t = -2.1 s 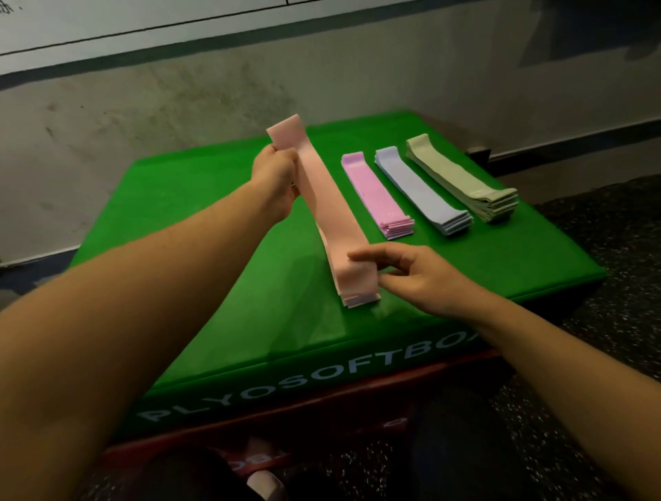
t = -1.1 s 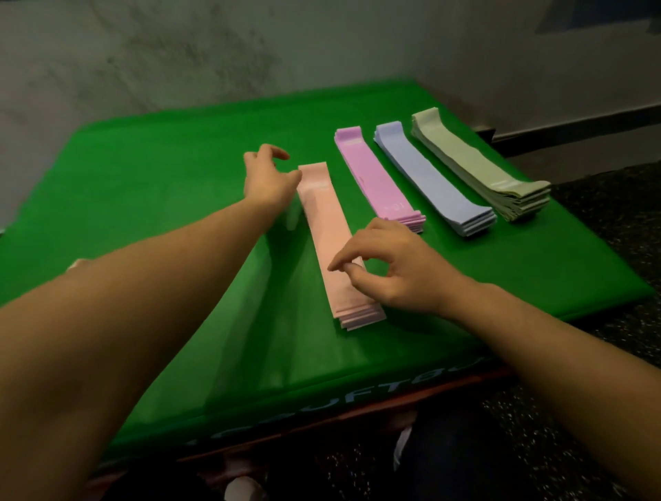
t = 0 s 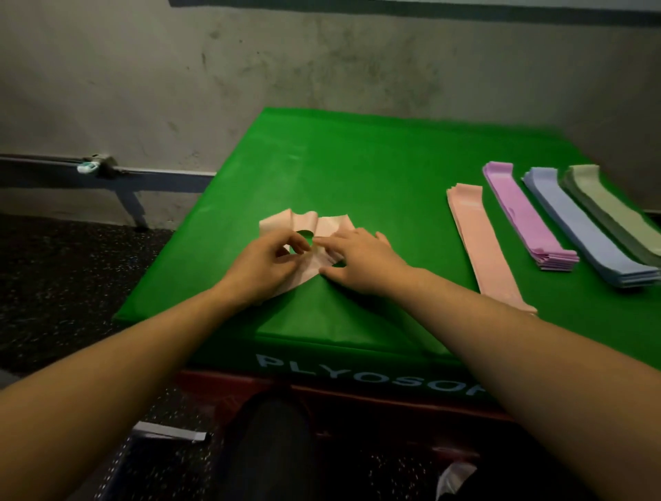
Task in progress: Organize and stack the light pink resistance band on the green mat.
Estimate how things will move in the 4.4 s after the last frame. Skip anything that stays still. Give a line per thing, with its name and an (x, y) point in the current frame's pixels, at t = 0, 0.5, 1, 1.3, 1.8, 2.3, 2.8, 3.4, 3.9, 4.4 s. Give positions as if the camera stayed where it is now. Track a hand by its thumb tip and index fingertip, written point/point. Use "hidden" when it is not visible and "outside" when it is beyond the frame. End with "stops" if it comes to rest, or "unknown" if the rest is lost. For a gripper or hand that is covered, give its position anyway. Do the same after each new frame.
light pink resistance band: (308, 240) (344, 278) (497, 320) (588, 423) hidden hidden hidden outside (654, 229) (562, 243)
left hand: (301, 260)/(307, 253) (334, 273)/(331, 250) (396, 302)/(388, 296) (396, 253)/(390, 264) (480, 224)/(463, 237) (551, 219)/(577, 222) (509, 118)/(516, 122) (488, 138)/(484, 140) (475, 182)/(475, 179) (467, 190)/(454, 175)
right hand: (319, 264)/(311, 238) (358, 240)/(375, 235) (454, 224)/(433, 215) (458, 274)/(435, 269) (524, 218)/(518, 214) (601, 203)/(592, 177) (536, 290)/(542, 280) (562, 315)/(553, 290) (511, 305)/(508, 298) (525, 281)/(513, 275)

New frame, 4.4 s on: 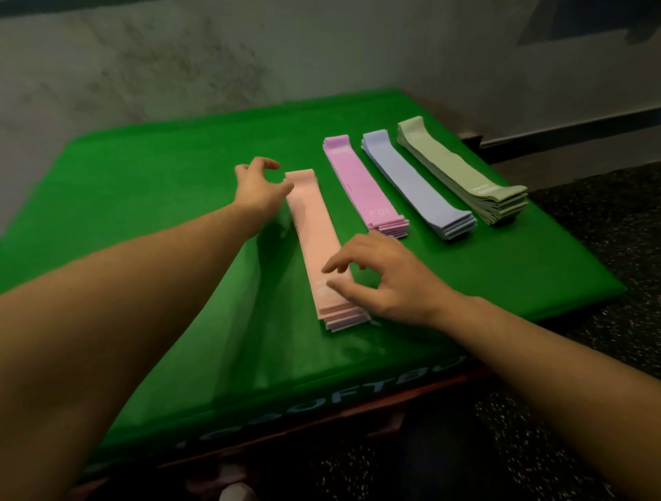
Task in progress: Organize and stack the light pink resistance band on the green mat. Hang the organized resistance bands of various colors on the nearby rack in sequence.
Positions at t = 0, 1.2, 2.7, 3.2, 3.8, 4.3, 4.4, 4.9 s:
purple-pink resistance band: hidden hidden hidden (138, 294) (145, 307) (237, 218) (275, 212) (404, 201)
olive green resistance band: hidden hidden outside (150, 320) (207, 309) stops

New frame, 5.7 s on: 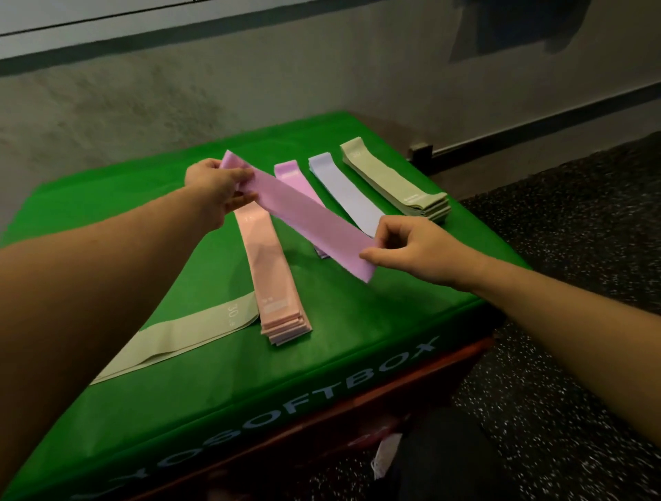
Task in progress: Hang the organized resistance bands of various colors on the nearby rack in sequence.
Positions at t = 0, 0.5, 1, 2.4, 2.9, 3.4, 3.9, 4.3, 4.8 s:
purple-pink resistance band: (301, 215) (300, 193) (306, 200) (307, 210) stops
olive green resistance band: (174, 337) (174, 337) (174, 337) (158, 338) (120, 335) (198, 278) (329, 203) (383, 158) (392, 180)
left hand: (251, 172)/(242, 171) (256, 146)/(246, 139) (286, 161)/(277, 145) (92, 355)/(74, 332) (30, 360)/(21, 361) (99, 253)/(80, 232) (258, 160)/(250, 153) (325, 124)/(334, 106) (348, 143)/(356, 134)
right hand: (362, 257)/(379, 256) (355, 245)/(332, 236) (325, 238)/(321, 233) (205, 321)/(205, 300) (182, 309)/(167, 290) (280, 295)/(267, 289) (413, 252)/(396, 238) (448, 182)/(434, 173) (437, 207)/(428, 205)

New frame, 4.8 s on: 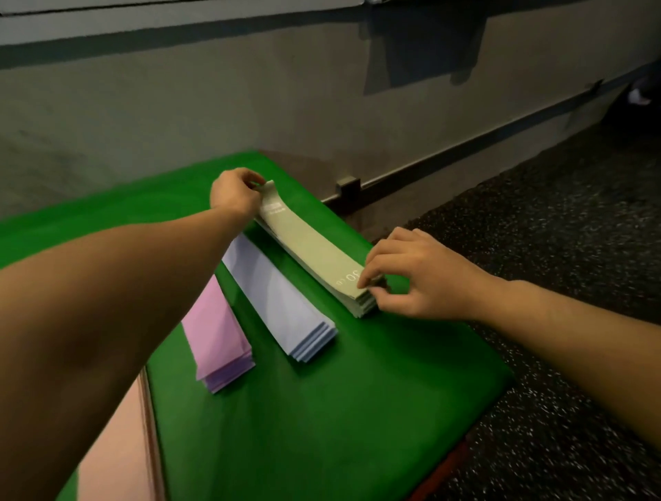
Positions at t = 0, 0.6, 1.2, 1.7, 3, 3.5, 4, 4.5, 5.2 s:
left hand: (253, 196)/(262, 184) (214, 195)/(206, 174) unknown
right hand: (372, 291)/(360, 285) (318, 310)/(299, 290) unknown

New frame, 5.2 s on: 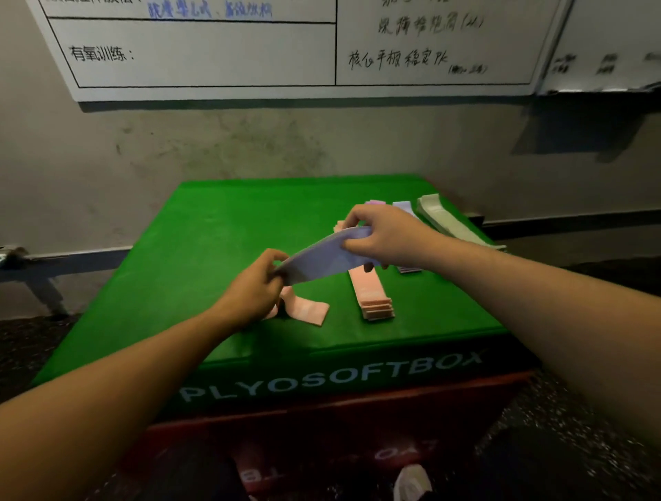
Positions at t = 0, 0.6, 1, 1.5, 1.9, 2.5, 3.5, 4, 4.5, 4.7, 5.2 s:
light blue resistance band: (325, 257) (402, 260) (425, 234) (434, 221) (430, 235) stops
light pink resistance band: (294, 306) (294, 306) (294, 306) (294, 306) (294, 306) (294, 306) (278, 301) (293, 308) (330, 252) (344, 253) (360, 253)
left hand: (279, 279)/(289, 265) (320, 251)/(326, 238) (359, 205)/(347, 194) (403, 188)/(398, 183) (404, 204)/(399, 200) (362, 191)/(360, 176) (238, 316)/(235, 307) (234, 283)/(236, 280) (281, 221)/(284, 218) (305, 213)/(305, 204) (351, 210)/(347, 209)
right hand: (344, 241)/(344, 235) (479, 256)/(467, 239) (506, 276)/(484, 259) (475, 249)/(467, 245) (464, 269)/(455, 264) (438, 246)/(427, 241) (304, 313)/(302, 314) (346, 272)/(337, 267) (386, 272)/(382, 265) (401, 277)/(393, 275) (383, 286)/(376, 277)

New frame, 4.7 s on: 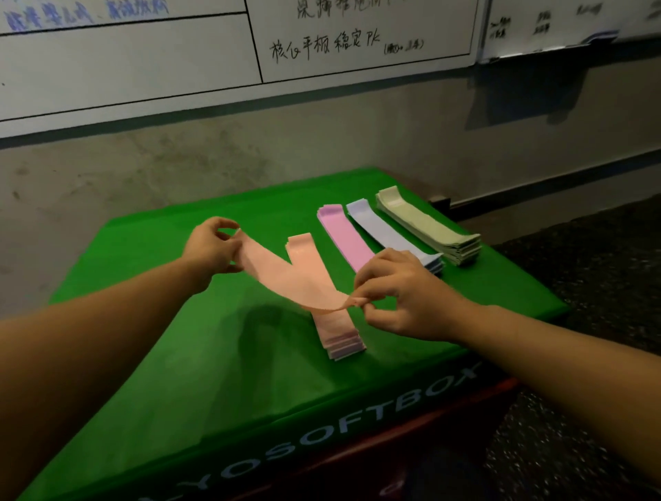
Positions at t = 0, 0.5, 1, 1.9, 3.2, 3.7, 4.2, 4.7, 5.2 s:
olive green resistance band: (422, 221) (422, 221) (422, 221) (427, 225) (394, 201) (212, 322) (151, 378) stops
light pink resistance band: (291, 282) (314, 275) (321, 288) stops
stack of olive green resistance bands: (422, 227) (422, 227) (422, 227) (427, 230) (397, 198) (209, 312) (146, 367) stops
left hand: (240, 238)/(239, 228) (300, 222)/(295, 222) (309, 229)/(308, 224) (403, 194)/(399, 180) (348, 187)/(337, 164) (133, 359)/(133, 303) (52, 425)/(62, 385) (118, 399)/(115, 345) (102, 409)/(110, 372)
right hand: (360, 306)/(350, 303) (343, 315)/(334, 305) (340, 315)/(332, 310) (443, 234)/(454, 241) (439, 224)/(441, 225) (276, 301)/(278, 289) (215, 344)/(196, 323) (175, 373)/(175, 330) (189, 370)/(177, 345)

